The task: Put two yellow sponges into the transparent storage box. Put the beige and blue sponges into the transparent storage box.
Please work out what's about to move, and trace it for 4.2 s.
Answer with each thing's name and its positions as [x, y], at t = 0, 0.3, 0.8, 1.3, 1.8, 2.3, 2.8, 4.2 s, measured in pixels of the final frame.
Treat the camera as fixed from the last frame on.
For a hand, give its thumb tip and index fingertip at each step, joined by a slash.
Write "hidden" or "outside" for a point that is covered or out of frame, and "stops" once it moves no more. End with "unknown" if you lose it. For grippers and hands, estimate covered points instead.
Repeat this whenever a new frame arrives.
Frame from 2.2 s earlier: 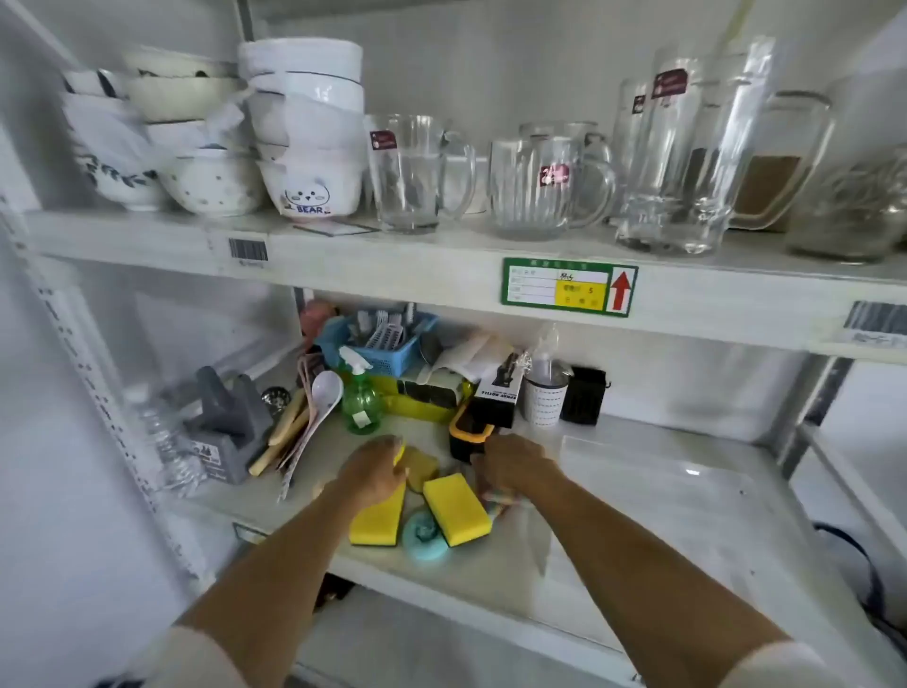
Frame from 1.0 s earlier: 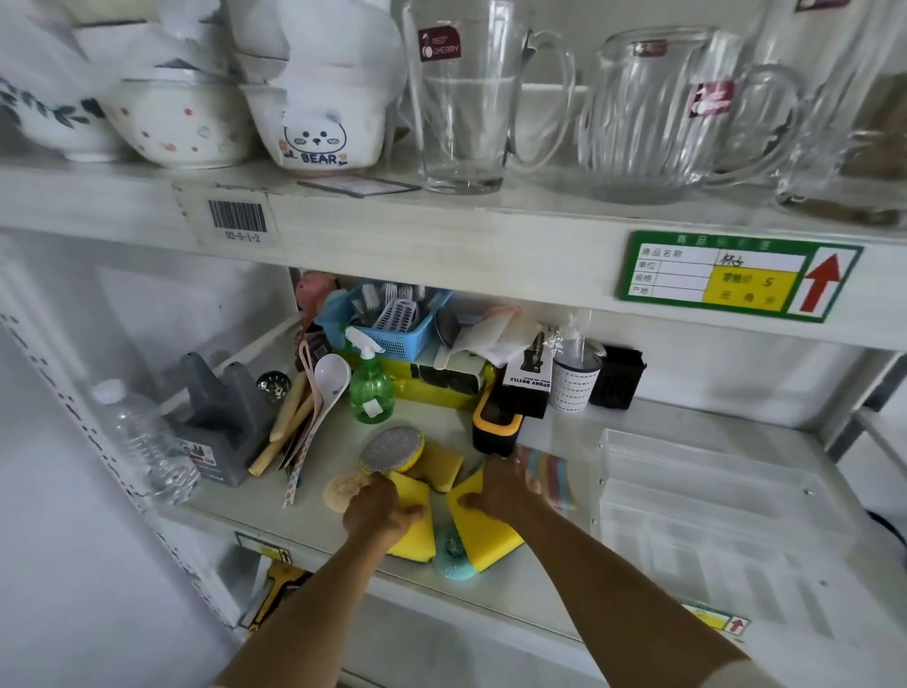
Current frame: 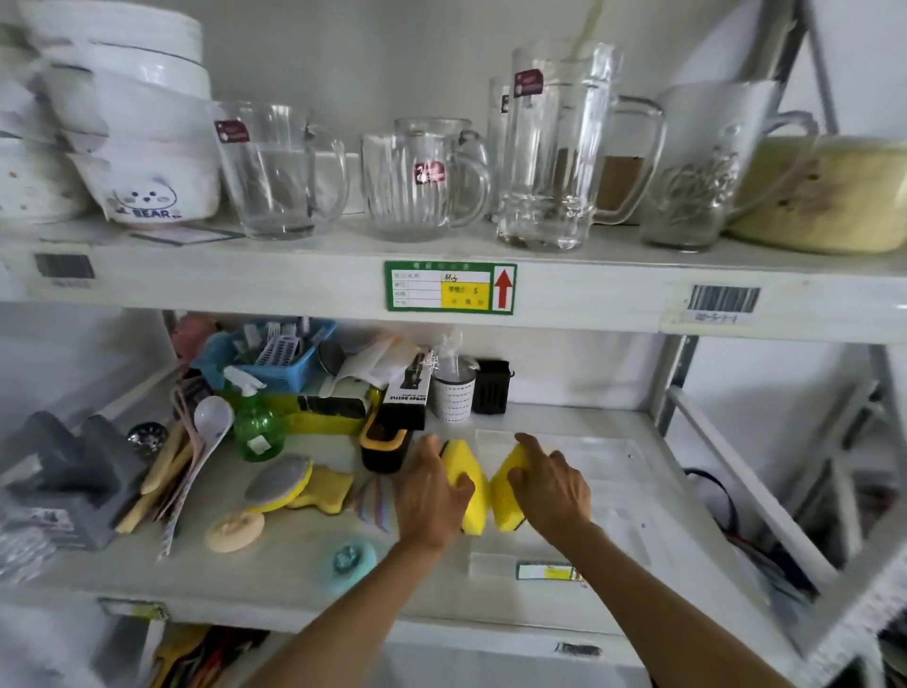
yellow rectangular sponge with green scouring side: [465, 487] [481, 490] [490, 508] [484, 523] stops
yellow rectangular sponge with green scouring side: [509, 488] [522, 494] [506, 511] [495, 524] [500, 516] stops
round beige sponge: [234, 531] [234, 531] [234, 531] [234, 531] [234, 531] [247, 529] [243, 554] [544, 516]
round blue sponge: [349, 562] [349, 562] [349, 562] [349, 562] [349, 562] [338, 565] [337, 550] [594, 516]
left hand: [465, 476]/[437, 440] [483, 484]/[468, 448] [495, 523]/[489, 479] [487, 547]/[487, 475] [310, 532]/[302, 518] [252, 514]/[228, 502] [263, 534]/[219, 531] [531, 511]/[531, 489]
right hand: [520, 464]/[522, 430] [528, 490]/[540, 465] [505, 507]/[513, 490] [504, 493]/[502, 495] [368, 526]/[372, 502] [328, 562]/[353, 533] [319, 555]/[351, 515] [602, 513]/[604, 492]

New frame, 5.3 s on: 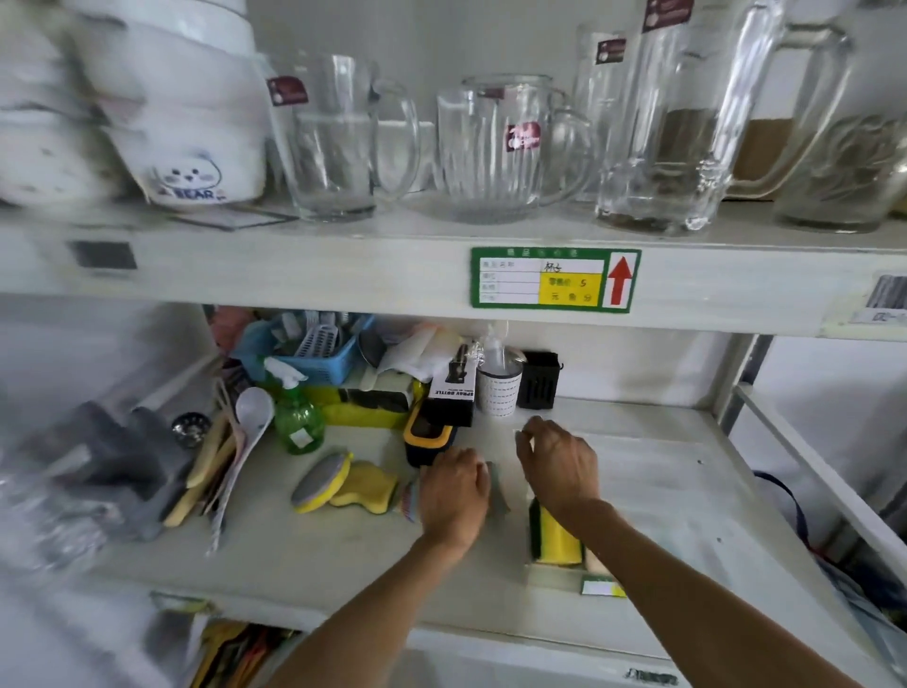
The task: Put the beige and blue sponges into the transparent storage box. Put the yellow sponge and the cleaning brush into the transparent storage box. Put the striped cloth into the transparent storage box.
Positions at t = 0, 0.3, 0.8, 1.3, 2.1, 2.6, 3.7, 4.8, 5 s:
oval yellow and silver scrubber: [322, 479] [322, 479] [327, 476] [331, 476] [394, 402] [571, 408] [566, 438] [555, 442] [555, 442]
wavy dark yellow sponge: [366, 487] [365, 486] [363, 484] [355, 487] [430, 411] [628, 430] [724, 536] [740, 548] [740, 548]
rainbow striped cloth: [411, 498] [411, 498] [411, 498] [411, 498] [411, 498] [411, 498] [411, 498] [411, 498] [443, 509]
left hand: [481, 463]/[479, 475] [382, 488]/[386, 498] [332, 506]/[310, 472] [333, 505]/[322, 470] [396, 427]/[380, 413] [556, 432]/[556, 403] [550, 445]/[568, 431] [415, 483]/[404, 468] [429, 498]/[423, 465]
right hand: [522, 435]/[531, 444] [449, 466]/[452, 463] [383, 482]/[387, 461] [370, 499]/[373, 470] [431, 434]/[452, 415] [628, 443]/[652, 401] [729, 531]/[755, 520] [480, 456]/[480, 442] [477, 481]/[479, 453]

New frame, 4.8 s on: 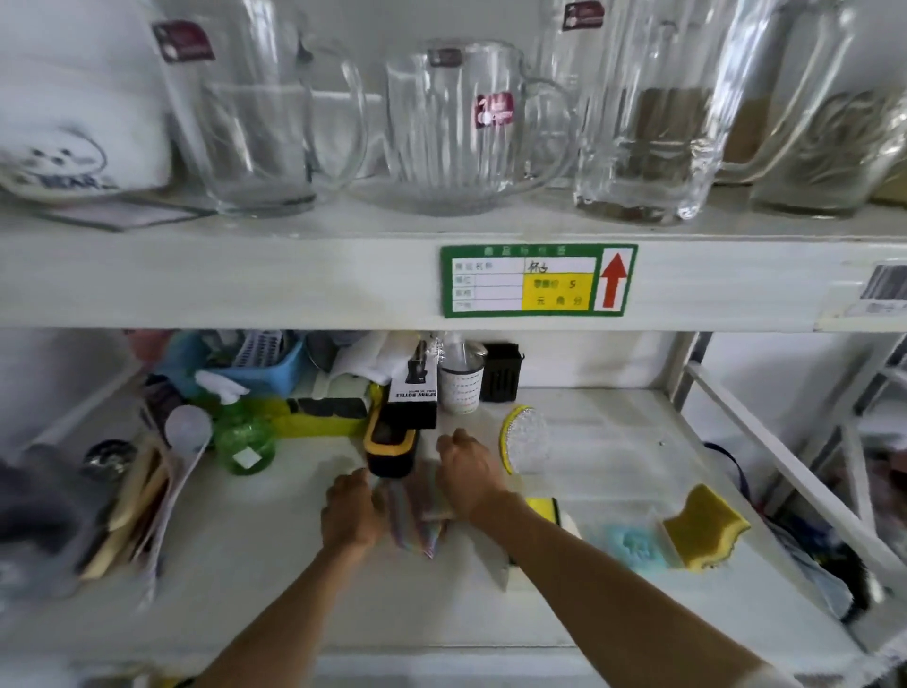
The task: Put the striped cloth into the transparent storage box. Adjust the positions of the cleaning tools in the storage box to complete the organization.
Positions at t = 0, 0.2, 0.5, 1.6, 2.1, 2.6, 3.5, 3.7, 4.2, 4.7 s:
yellow rectangular sponge with green scouring side: [548, 514] [548, 514] [548, 514] [548, 514] [548, 514] [548, 514] [548, 514] [548, 514] [557, 524] [581, 522]
rainbow striped cloth: [410, 516] [411, 521] [413, 525] [484, 365] [621, 410] [615, 424] stops
rainbow striped cloth: [438, 491] [434, 490] [431, 486] [536, 404] [622, 436] [619, 451] [628, 455] stops
left hand: [379, 496]/[366, 479] [395, 510]/[387, 474] [402, 532]/[401, 493] [458, 376]/[451, 355] [584, 415]/[591, 396] [583, 422]/[594, 411] [574, 490]/[554, 444] [558, 578]/[533, 472] [543, 550]/[528, 477] [544, 514]/[512, 459]
right hand: [448, 463]/[447, 447] [446, 488]/[446, 457] [437, 500]/[458, 469] [560, 418]/[555, 402] [644, 450]/[639, 426] [636, 444]/[624, 420] [569, 524]/[560, 468] [561, 574]/[553, 482] [548, 553]/[545, 483] [591, 498]/[591, 458]

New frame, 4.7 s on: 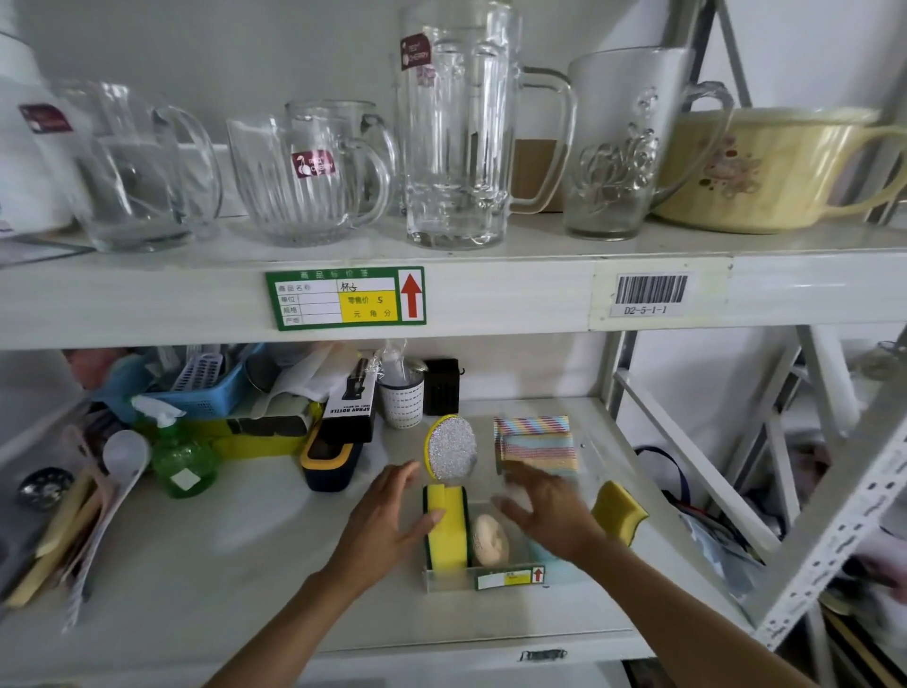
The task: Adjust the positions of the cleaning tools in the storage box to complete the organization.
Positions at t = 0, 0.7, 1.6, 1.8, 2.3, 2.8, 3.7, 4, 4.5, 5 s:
round blue sponge: [543, 550] [544, 540] [534, 536] stops
wavy dark yellow sponge: [616, 515] [616, 515] [616, 515] [616, 515] [608, 525] [600, 520] [596, 507] stops
left hand: [442, 511]/[421, 463] [495, 524]/[494, 512] [494, 527]/[490, 512] [497, 527]/[493, 510] [560, 498]/[560, 476] [583, 517]/[589, 488] [542, 463]/[547, 444] [446, 436]/[433, 414] [422, 444]/[424, 438] [429, 443]/[429, 424]
right hand: [493, 495]/[500, 459] [536, 546]/[544, 516] [522, 518]/[531, 510] [516, 520]/[523, 496] [608, 459]/[621, 454] [599, 481]/[607, 483] [571, 453]/[577, 451] [487, 436]/[488, 415] [474, 440]/[461, 411] [482, 442]/[476, 421]

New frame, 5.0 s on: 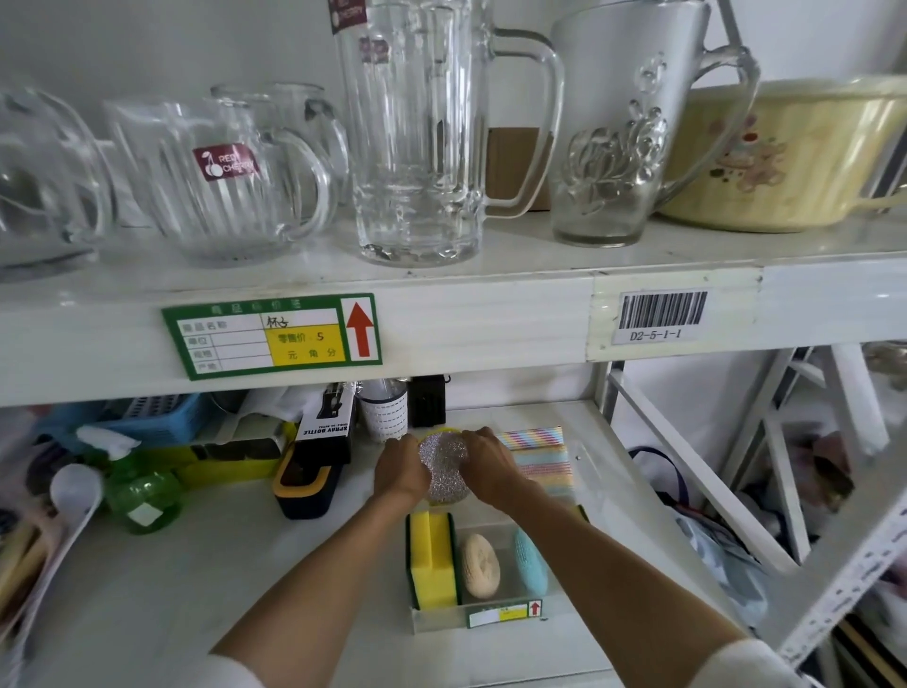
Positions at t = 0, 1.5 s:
left hand: [413, 465]/[413, 443] [395, 480]/[401, 485]
right hand: [471, 461]/[463, 437] [611, 493]/[606, 481]

